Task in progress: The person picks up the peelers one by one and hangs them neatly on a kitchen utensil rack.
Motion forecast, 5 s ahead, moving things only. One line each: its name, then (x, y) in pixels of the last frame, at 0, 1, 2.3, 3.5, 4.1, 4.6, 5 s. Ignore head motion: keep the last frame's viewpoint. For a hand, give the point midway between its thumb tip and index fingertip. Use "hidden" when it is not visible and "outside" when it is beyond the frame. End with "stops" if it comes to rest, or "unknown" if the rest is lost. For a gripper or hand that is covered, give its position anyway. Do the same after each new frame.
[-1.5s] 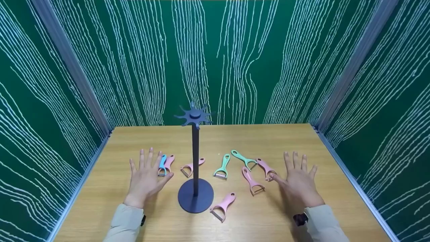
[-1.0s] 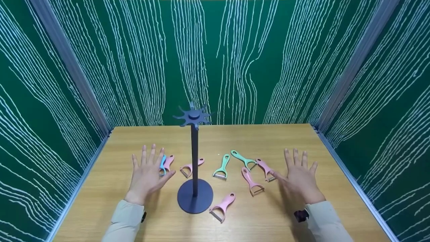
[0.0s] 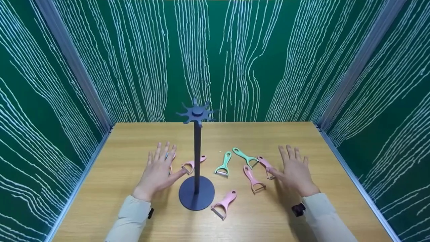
pink peeler: (266, 165) (266, 165) (266, 165) (265, 164) (265, 164) (268, 157) (268, 155)
left hand: (190, 156) (202, 159) (211, 166) stops
right hand: (282, 156) (280, 157) (277, 157) (274, 160) (272, 162) (274, 156) (274, 152)

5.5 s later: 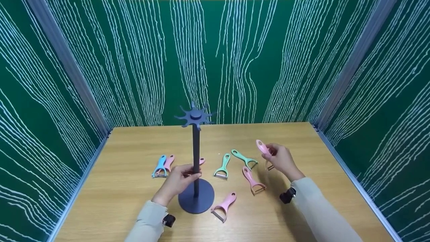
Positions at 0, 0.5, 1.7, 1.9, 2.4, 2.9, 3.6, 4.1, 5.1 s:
pink peeler: (265, 152) (263, 149) (256, 144) (254, 143) (251, 139) (248, 137) (240, 135) (233, 135) (219, 136)
right hand: (273, 149) (270, 148) (262, 142) (261, 141) (257, 138) (253, 135) (246, 132) (238, 132) (223, 134)

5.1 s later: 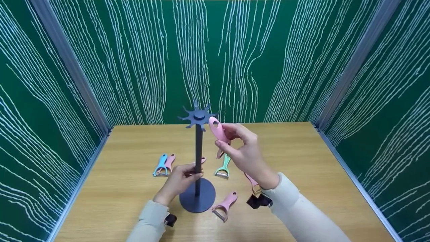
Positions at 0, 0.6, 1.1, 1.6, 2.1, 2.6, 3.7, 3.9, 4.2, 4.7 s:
pink peeler: (220, 136) (210, 140) (208, 141) stops
right hand: (226, 134) (216, 139) (215, 140) (228, 138) (239, 140) (244, 147) (236, 178) (236, 182) (234, 188) (231, 198)

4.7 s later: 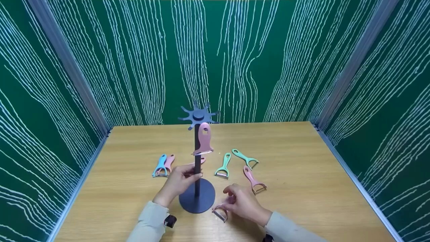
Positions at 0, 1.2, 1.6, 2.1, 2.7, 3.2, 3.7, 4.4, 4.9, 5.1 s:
pink peeler: (224, 207) (230, 198) (231, 196) (231, 196) (232, 191) (232, 178) (233, 165) (235, 153) (235, 152) (236, 149)
right hand: (231, 198) (240, 199) (238, 191) (240, 193) (241, 190) (239, 175) (240, 162) (242, 151) (242, 150) (243, 148)

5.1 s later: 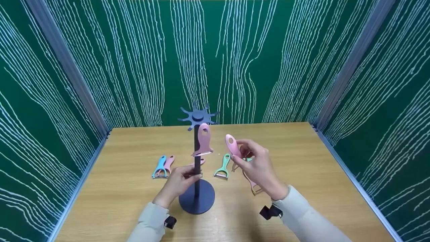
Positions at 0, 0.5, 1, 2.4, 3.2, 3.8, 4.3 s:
pink peeler: (235, 150) (236, 147) (236, 142) (225, 136) (212, 140) (210, 142) (209, 141)
right hand: (242, 148) (243, 145) (243, 140) (232, 133) (219, 140) (219, 143) (235, 141)

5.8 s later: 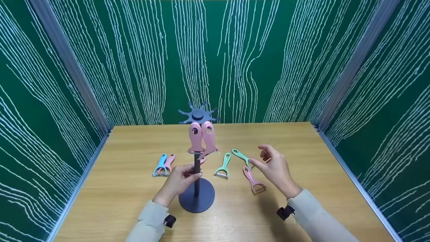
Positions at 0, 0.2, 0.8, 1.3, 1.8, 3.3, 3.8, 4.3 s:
pink peeler: (253, 180) (253, 180) (253, 180) (251, 179) (250, 178) (250, 177) (249, 175) (249, 170)
right hand: (262, 153) (262, 157) (258, 166) (260, 171) (259, 173) (258, 177) (259, 174) (258, 168)

